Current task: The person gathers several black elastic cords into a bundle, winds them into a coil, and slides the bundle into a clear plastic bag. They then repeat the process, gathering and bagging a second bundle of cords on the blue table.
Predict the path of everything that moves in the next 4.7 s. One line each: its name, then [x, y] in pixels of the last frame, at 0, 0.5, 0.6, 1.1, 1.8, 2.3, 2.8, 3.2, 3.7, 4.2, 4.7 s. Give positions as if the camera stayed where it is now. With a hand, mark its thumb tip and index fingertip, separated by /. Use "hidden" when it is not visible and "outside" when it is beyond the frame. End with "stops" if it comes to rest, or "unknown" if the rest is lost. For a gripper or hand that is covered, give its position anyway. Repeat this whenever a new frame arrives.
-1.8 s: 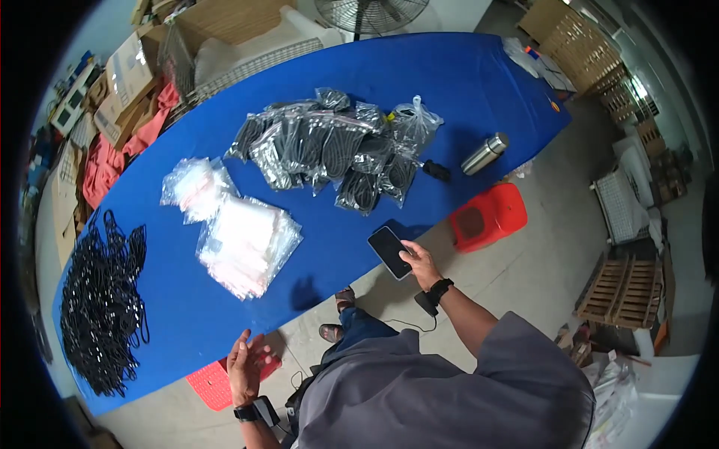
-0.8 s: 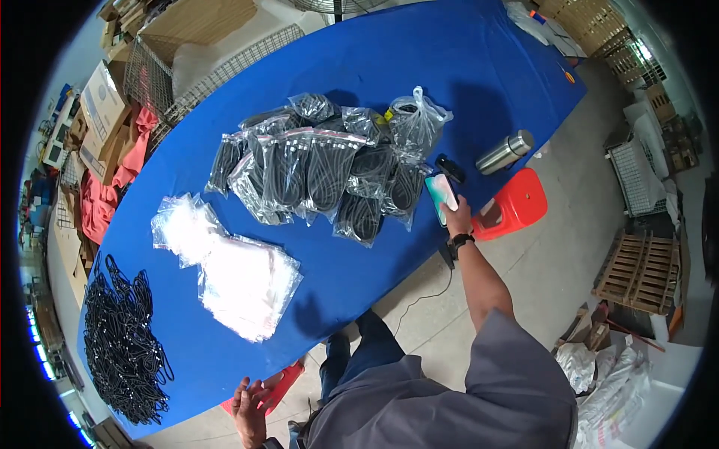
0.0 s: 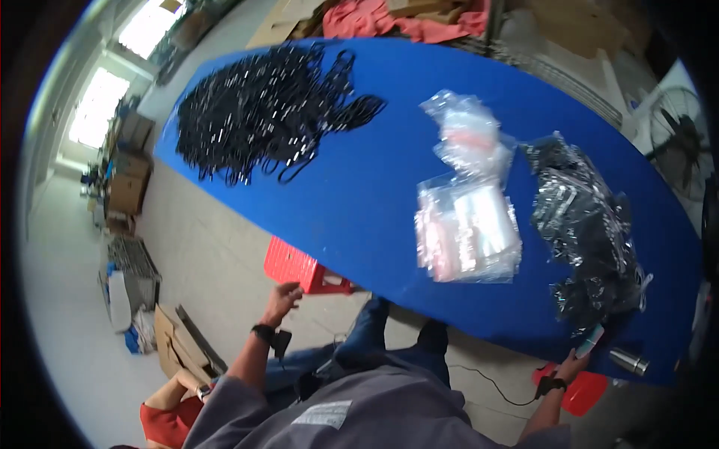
smartphone: [590, 340] hidden hidden hidden hidden hidden hidden hidden [539, 308] [539, 308] hidden
red plastic stool: [301, 269] [295, 273] [283, 275] [288, 278] [306, 304] [306, 307] [297, 307] [295, 296] [297, 290] [295, 298] [290, 303]
bundle of black elastic cords: [357, 112] [357, 112] [357, 112] [357, 112] [360, 162] [358, 164] stops
left hand: [303, 290]/[300, 286] [315, 261]/[312, 253] [311, 257]/[310, 246] [317, 256]/[319, 246] [330, 311]/[323, 295] [331, 313]/[331, 304] [295, 304]/[296, 289] [291, 302]/[293, 288] [290, 303]/[294, 294] [291, 303]/[290, 290] [285, 301]/[284, 294]
right hand: [574, 349]/[589, 352] [388, 309]/[396, 297] [365, 267]/[367, 250] [354, 142]/[356, 116] [368, 172]/[358, 149] [366, 179]/[357, 150] [365, 189]/[358, 154] [360, 191]/[356, 155] [364, 210]/[369, 173] [373, 219]/[383, 186] [387, 252]/[398, 222]

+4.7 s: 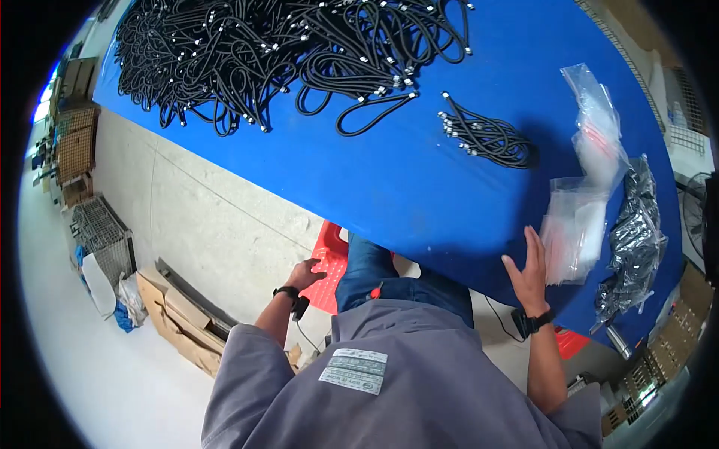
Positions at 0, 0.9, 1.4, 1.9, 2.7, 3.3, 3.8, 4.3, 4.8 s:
bundle of black elastic cords: [490, 137] [490, 137] [490, 137] [490, 137] [485, 129] [473, 134] [467, 148] stops
left hand: [327, 275]/[318, 260] [352, 247]/[354, 234] [242, 240]/[242, 228] [58, 173]/[64, 141] [433, 109]/[437, 112] [444, 121]/[451, 113] [441, 118]/[452, 112] [440, 125]/[452, 111] [443, 133]/[455, 119]
right hand: [508, 259]/[529, 228] [467, 251]/[499, 214] [494, 180]/[519, 143] [605, 307]/[631, 291] [483, 162]/[503, 112] [451, 149]/[492, 129] [454, 193]/[479, 155] [456, 189]/[474, 167] [452, 194]/[472, 173]

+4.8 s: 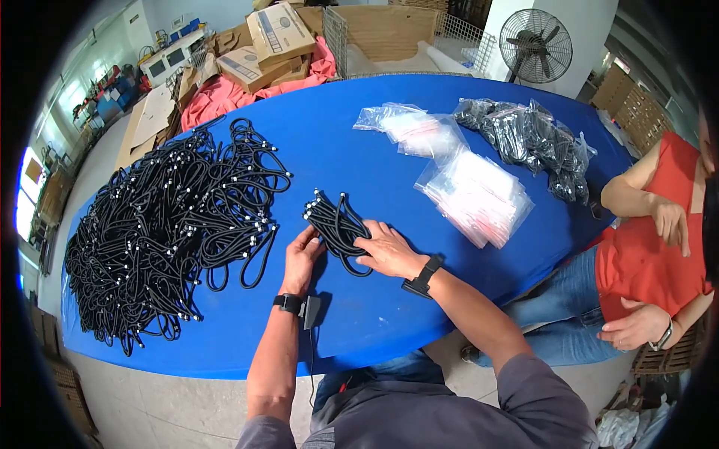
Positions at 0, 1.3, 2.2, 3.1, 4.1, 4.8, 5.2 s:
bundle of black elastic cords: [339, 231] [330, 217] [332, 224] [342, 228] [330, 215] [339, 232] [335, 229]
left hand: [315, 238]/[318, 224] [320, 237]/[319, 224] [324, 231]/[319, 228] [333, 239]/[322, 229] [329, 240]/[317, 202] [329, 255]/[315, 213] [329, 250]/[329, 223]
right hand: [363, 273]/[361, 245] [352, 257]/[350, 242] [337, 259]/[342, 230] [350, 242]/[362, 227] [335, 236]/[341, 221] [333, 252]/[328, 234] [335, 259]/[324, 243]

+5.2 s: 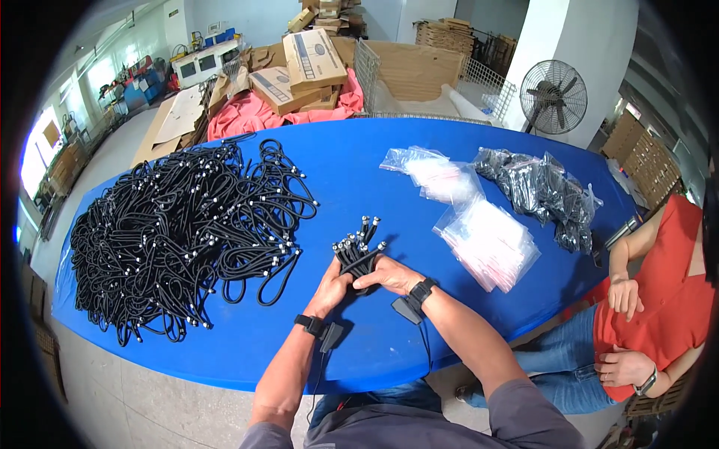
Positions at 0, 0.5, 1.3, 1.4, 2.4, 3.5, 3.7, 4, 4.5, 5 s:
bundle of black elastic cords: [358, 256] [359, 270] [366, 268] [366, 268] [363, 271] [363, 269] [365, 266] [364, 267] stops
single black elastic cord loop: hidden hidden [317, 248] [313, 251] [328, 254] [335, 249] [333, 253] [347, 262] hidden hidden
left hand: [349, 275]/[352, 250] [345, 268]/[339, 267] [308, 251]/[316, 260] [310, 256]/[319, 264] [326, 263]/[338, 263] [326, 255]/[336, 255] [325, 260]/[335, 260] [336, 270]/[343, 268] [342, 272]/[343, 262] [347, 277]/[344, 263]
right hand: [357, 284]/[346, 268] [362, 270]/[354, 268] [374, 276]/[371, 270] [373, 276]/[370, 271] [374, 266]/[370, 270] [372, 273]/[368, 270] [376, 271]/[373, 266] [378, 269]/[374, 265] [374, 273]/[366, 268] [373, 265]/[364, 265]

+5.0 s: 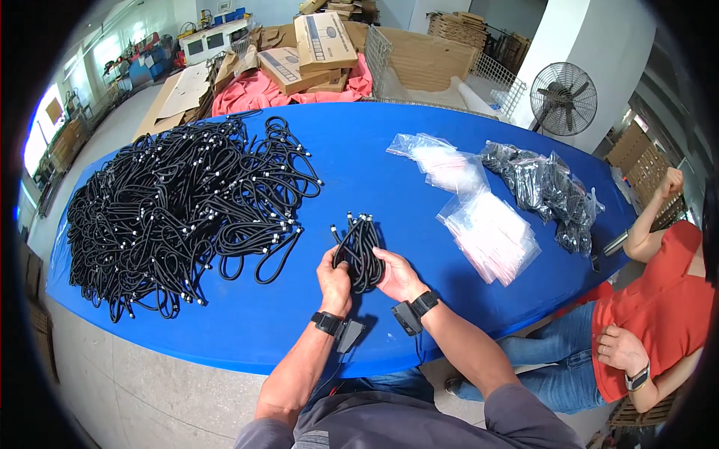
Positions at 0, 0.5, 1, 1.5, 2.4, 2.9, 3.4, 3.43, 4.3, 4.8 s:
bundle of black elastic cords: [359, 253] [363, 251] [371, 251] [376, 241] [373, 255] [378, 262] [358, 260] [352, 262] [329, 279] [347, 300]
left hand: [347, 262]/[345, 247] [352, 258]/[342, 240] [363, 268]/[357, 236] [374, 274]/[344, 226] [381, 296]/[361, 227] [387, 297]/[374, 237] [359, 275]/[346, 226] [356, 276]/[345, 228] [320, 268]/[333, 238] [338, 303]/[345, 278]
right hand: [374, 250]/[365, 250] [367, 261]/[363, 253] [368, 266]/[363, 254] [379, 239]/[373, 232] [366, 244]/[361, 246] [367, 250]/[361, 253] [373, 268]/[363, 274] [372, 274]/[363, 280] [337, 284]/[324, 275] [329, 288]/[323, 292]

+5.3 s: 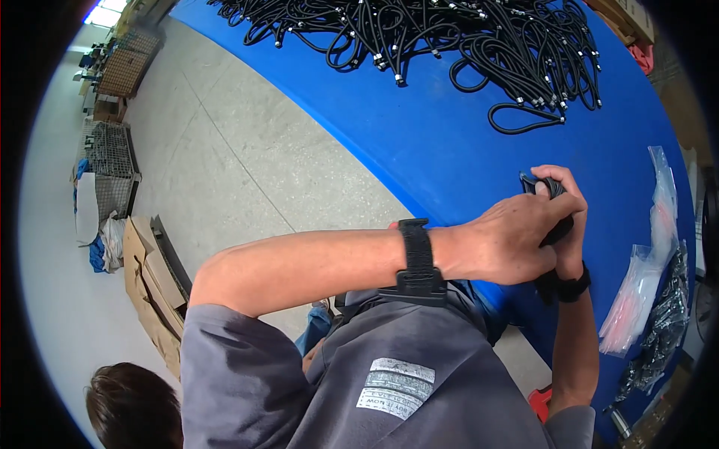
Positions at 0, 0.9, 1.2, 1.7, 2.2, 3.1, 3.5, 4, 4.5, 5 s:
bundle of black elastic cords: [549, 208] [551, 208] [554, 208] [552, 210] [551, 215] [570, 236] stops
left hand: [550, 257]/[574, 210] [458, 197]/[460, 163] [404, 184]/[406, 154] [534, 202]/[526, 130] [559, 264]/[572, 200] [344, 383]/[341, 361] [290, 409]/[282, 394] [289, 408]/[276, 395] [292, 405]/[278, 395] [304, 416]/[292, 405]
right hand: [537, 187]/[541, 177] [563, 201]/[568, 186] [561, 203]/[567, 182] [559, 201]/[563, 184] [565, 199]/[565, 188] [575, 208]/[586, 178] [378, 326]/[365, 316] [367, 334]/[358, 327] [393, 335]/[390, 331] [389, 330]/[374, 326]

